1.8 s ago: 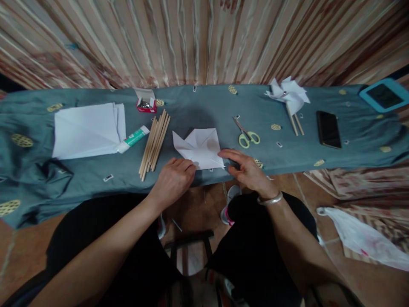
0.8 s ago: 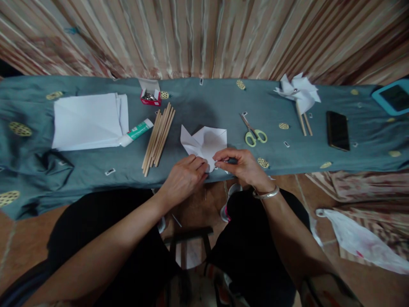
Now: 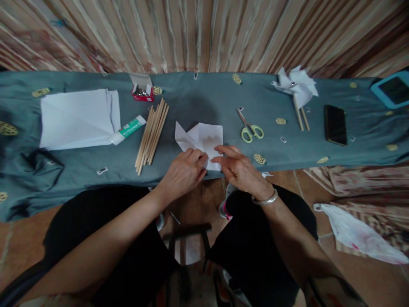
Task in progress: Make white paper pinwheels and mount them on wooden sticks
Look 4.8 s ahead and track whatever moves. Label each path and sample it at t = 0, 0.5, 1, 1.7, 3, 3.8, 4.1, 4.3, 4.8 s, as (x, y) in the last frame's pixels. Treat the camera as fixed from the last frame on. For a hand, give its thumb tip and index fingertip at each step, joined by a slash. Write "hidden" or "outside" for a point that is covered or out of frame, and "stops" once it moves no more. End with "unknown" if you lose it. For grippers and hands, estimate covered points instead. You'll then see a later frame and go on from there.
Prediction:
right hand: (224, 164)/(209, 163) (236, 174)/(224, 176) (219, 165)/(211, 162) (205, 154)/(203, 155) (206, 152)/(204, 154) (204, 153)/(198, 153) (206, 156)/(198, 153) (206, 159)/(193, 154) (205, 160)/(196, 153)

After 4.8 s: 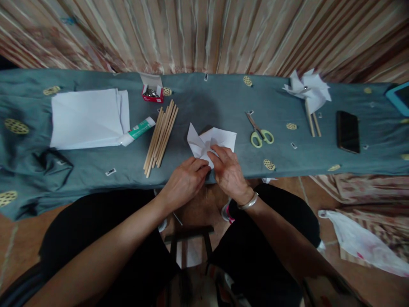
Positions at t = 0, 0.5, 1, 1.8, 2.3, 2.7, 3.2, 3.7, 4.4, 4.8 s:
left hand: (206, 174)/(211, 171) (205, 174)/(210, 172) (204, 173)/(210, 171) (216, 184)/(217, 177) (211, 176)/(213, 175) (209, 178)/(209, 177) (209, 179)/(212, 174) (208, 180)/(216, 173) stops
right hand: (214, 164)/(205, 156) (215, 166)/(203, 156) (229, 137)/(224, 126) (237, 160)/(235, 156) (238, 170)/(229, 160) (230, 167)/(224, 167) (218, 160)/(210, 161) (214, 159)/(210, 160) stops

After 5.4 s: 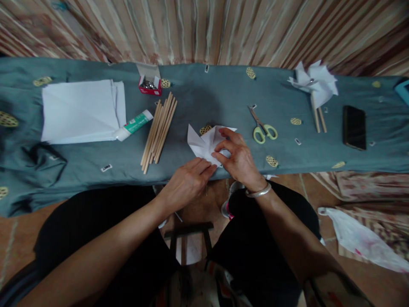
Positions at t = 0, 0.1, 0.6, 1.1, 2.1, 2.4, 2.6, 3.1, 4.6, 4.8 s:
left hand: (208, 176)/(216, 169) (209, 175)/(216, 169) (208, 176)/(215, 170) (208, 176)/(215, 168) (207, 174)/(217, 166) (207, 174)/(214, 165) (208, 174)/(214, 165) (210, 173)/(214, 167) (202, 166)/(209, 158) (205, 167)/(213, 158)
right hand: (213, 153)/(213, 154) (212, 154)/(214, 154) (212, 153)/(213, 154) (212, 152)/(211, 153) (222, 161)/(205, 152) (221, 162)/(207, 152) (219, 163)/(207, 151) (222, 158)/(208, 148) (217, 160)/(207, 149) (217, 159)/(207, 149)

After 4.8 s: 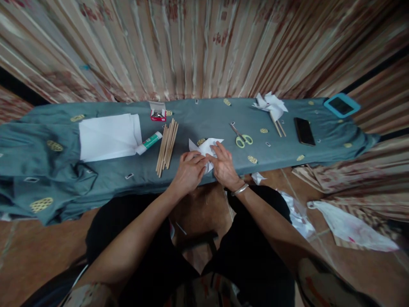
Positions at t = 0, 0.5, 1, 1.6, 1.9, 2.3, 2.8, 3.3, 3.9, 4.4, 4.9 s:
left hand: (205, 167)/(210, 161) (202, 165)/(208, 161) (204, 165)/(210, 160) (205, 166)/(209, 163) (205, 165)/(209, 162) (206, 165)/(210, 163) (205, 165)/(210, 164) (206, 163)/(208, 164) (206, 164)/(210, 164) (200, 157)/(202, 151) (195, 156)/(180, 137)
right hand: (213, 163)/(204, 156) (214, 162)/(205, 156) (213, 162)/(203, 154) (215, 162)/(206, 158) (212, 163)/(204, 159) (215, 159)/(204, 154) (216, 161)/(204, 152) (211, 163)/(202, 159) (220, 153)/(222, 143) (219, 157)/(220, 143) (217, 153)/(221, 140)

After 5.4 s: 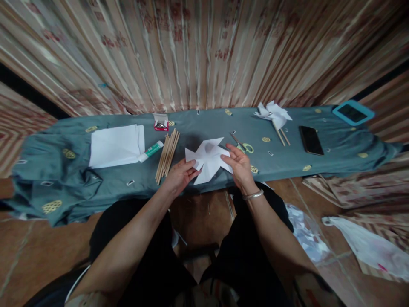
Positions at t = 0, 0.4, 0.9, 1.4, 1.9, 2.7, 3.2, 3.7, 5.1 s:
left hand: (197, 161)/(196, 159) (203, 163)/(199, 159) (206, 163)/(200, 160) (207, 160)/(194, 143) (204, 157)/(192, 143) (204, 162)/(196, 150) stops
right hand: (220, 156)/(224, 145) (216, 157)/(218, 145) (211, 160)/(212, 148) (212, 157)/(215, 145) (209, 159)/(214, 144) (207, 163)/(208, 151) (205, 162)/(206, 152) (205, 162)/(206, 151) (201, 164)/(205, 156)

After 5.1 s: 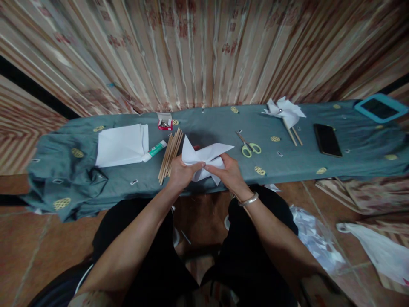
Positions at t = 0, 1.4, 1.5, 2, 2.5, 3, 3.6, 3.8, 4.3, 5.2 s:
left hand: (206, 162)/(198, 149) (204, 163)/(198, 150) (204, 163)/(198, 150) (204, 163)/(198, 151) (206, 163)/(199, 150) (205, 164)/(200, 153) (205, 165)/(199, 150) (206, 165)/(200, 151) (201, 169)/(208, 154) unknown

